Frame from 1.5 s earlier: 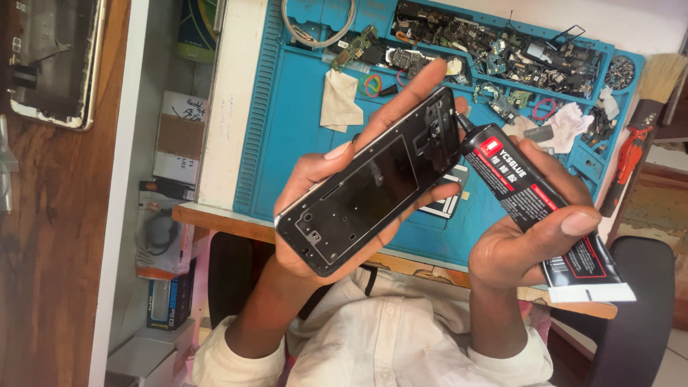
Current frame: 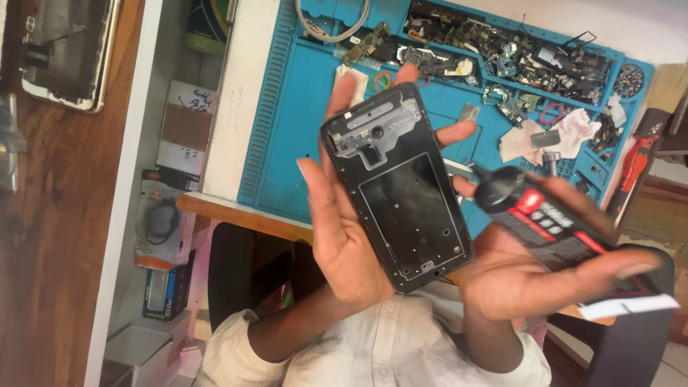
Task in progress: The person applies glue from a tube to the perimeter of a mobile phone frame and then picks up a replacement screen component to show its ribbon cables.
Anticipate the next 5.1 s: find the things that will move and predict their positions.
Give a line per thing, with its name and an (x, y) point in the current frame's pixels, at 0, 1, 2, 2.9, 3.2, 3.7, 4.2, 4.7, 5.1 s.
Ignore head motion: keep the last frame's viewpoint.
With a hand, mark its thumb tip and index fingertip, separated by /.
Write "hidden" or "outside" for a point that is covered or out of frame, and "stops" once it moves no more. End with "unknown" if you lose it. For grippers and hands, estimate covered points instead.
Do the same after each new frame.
black phone frame: (397, 187) (412, 201) stops
black and red glue tube: (564, 236) (515, 247) (510, 249) (516, 244) (516, 241) (517, 238) (523, 234) (528, 232) (530, 234)
left hand: (292, 163)/(350, 93) (336, 168)/(405, 86) (339, 172)/(407, 101) stops
right hand: (622, 277)/(646, 222) (544, 269)/(501, 177) (532, 269)/(507, 182) (540, 262)/(506, 182) (541, 254)/(509, 174) (541, 254)/(513, 175) (549, 248)/(517, 174) (560, 245)/(523, 174) (559, 246)/(526, 178)

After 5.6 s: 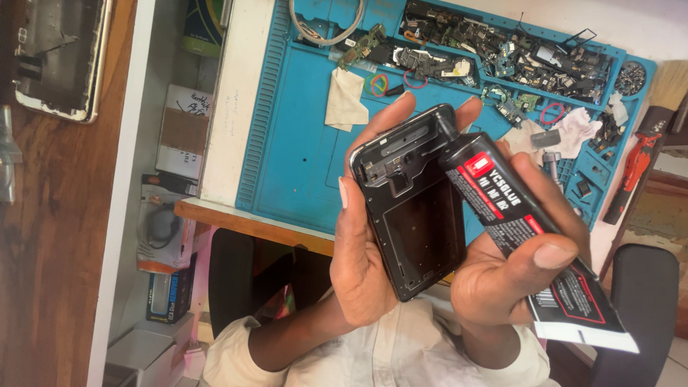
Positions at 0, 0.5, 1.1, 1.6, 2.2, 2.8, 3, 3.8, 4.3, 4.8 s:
left hand: (334, 175)/(407, 102) (333, 173)/(406, 100) (338, 176)/(409, 99) (336, 177)/(408, 104) (337, 177)/(407, 102) (334, 174)/(402, 105) (330, 172)/(397, 96) (334, 175)/(396, 103) (330, 175)/(392, 103) (326, 173)/(390, 101)
right hand: (561, 248)/(526, 177) (562, 251)/(529, 179) (568, 250)/(536, 179) (572, 248)/(535, 177) (570, 248)/(535, 177) (572, 246)/(538, 177) (569, 242)/(534, 175) (565, 237)/(532, 174) (554, 235)/(528, 173) (548, 235)/(518, 172)

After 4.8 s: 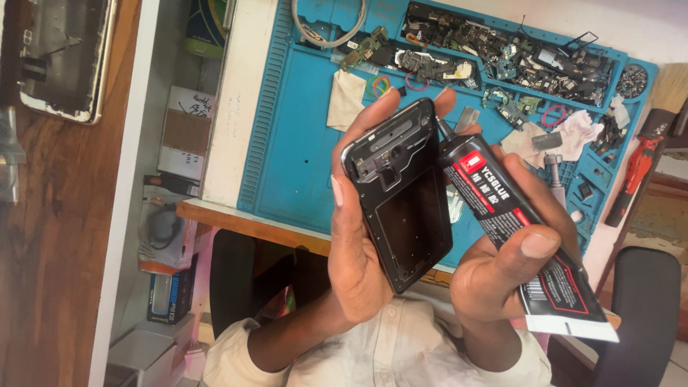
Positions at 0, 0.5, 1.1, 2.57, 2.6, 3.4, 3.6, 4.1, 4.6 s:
black phone frame: (398, 193) (367, 189) (425, 194) (393, 173) stops
black and red glue tube: (517, 232) (499, 189) (609, 136) (434, 257) (435, 256) (443, 253) (442, 254) (451, 249) (452, 248)
left hand: (325, 175)/(388, 103) (284, 190)/(335, 114) (330, 126)/(419, 96) (355, 124)/(421, 102) (356, 124)/(423, 102) (358, 124)/(423, 106) (358, 127)/(424, 107) (358, 126)/(427, 103) (359, 125)/(428, 102)
right hand: (546, 235)/(517, 173) (554, 191)/(496, 154) (661, 161)/(586, 129) (430, 263)/(422, 195) (431, 261)/(423, 194) (444, 258)/(431, 191) (445, 259)/(430, 194) (454, 252)/(439, 189) (456, 255)/(442, 189)

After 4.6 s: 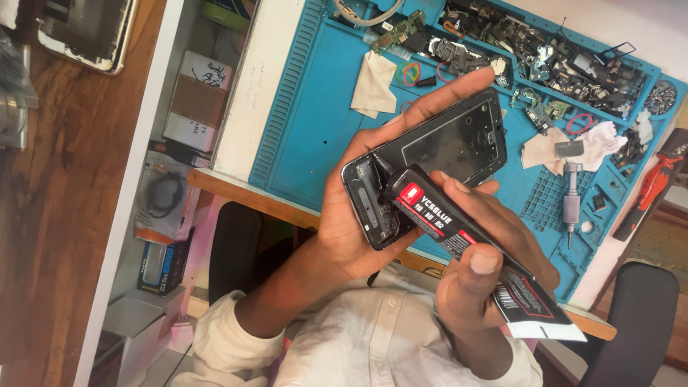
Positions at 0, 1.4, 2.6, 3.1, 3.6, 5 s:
black and red glue tube: (478, 247) (487, 245) (495, 240) (495, 241) (500, 235) (509, 229)
right hand: (487, 254)/(469, 186) (499, 248)/(474, 186) (505, 239)/(480, 184) (508, 241)/(485, 184) (515, 239)/(490, 182) (522, 232)/(502, 177)

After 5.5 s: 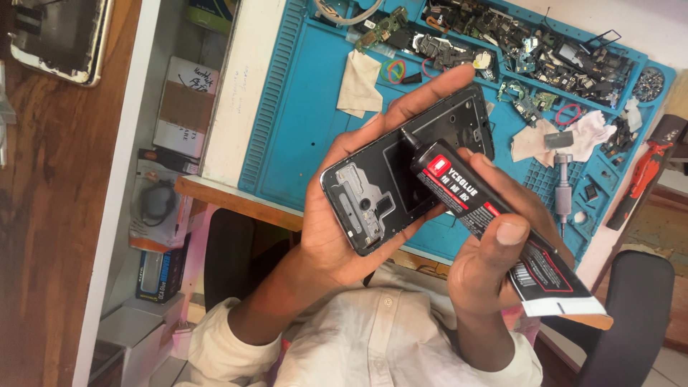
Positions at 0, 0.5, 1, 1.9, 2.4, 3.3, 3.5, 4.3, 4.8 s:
black and red glue tube: (500, 221) (497, 226) (507, 220) (511, 220) (514, 219) (514, 220) (522, 211) (521, 214) (524, 209)
right hand: (514, 224)/(490, 169) (512, 233)/(487, 175) (522, 221)/(496, 171) (530, 221)/(499, 172) (533, 220)/(500, 171) (535, 220)/(501, 170) (540, 216)/(508, 168) (539, 217)/(510, 171) (541, 211)/(512, 166)

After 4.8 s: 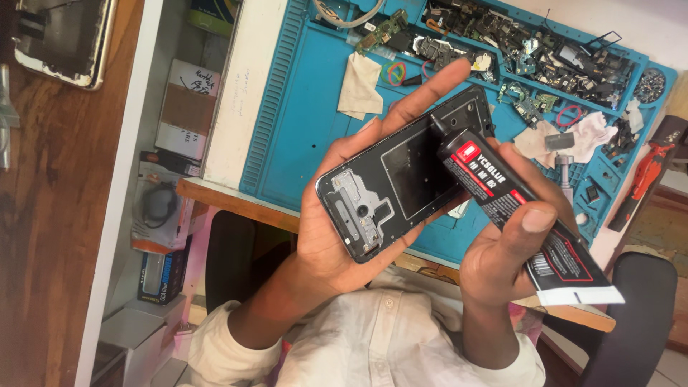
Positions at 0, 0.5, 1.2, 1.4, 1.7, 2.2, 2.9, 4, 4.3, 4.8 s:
black and red glue tube: (523, 210) (526, 211) (530, 211) (533, 206) (530, 210) (541, 201) (547, 196) (551, 199) stops
right hand: (541, 212)/(511, 166) (544, 210)/(514, 163) (553, 210)/(518, 163) (553, 208)/(521, 160) (553, 212)/(517, 163) (557, 205)/(531, 161) (569, 200)/(537, 157) (573, 201)/(537, 157) stops

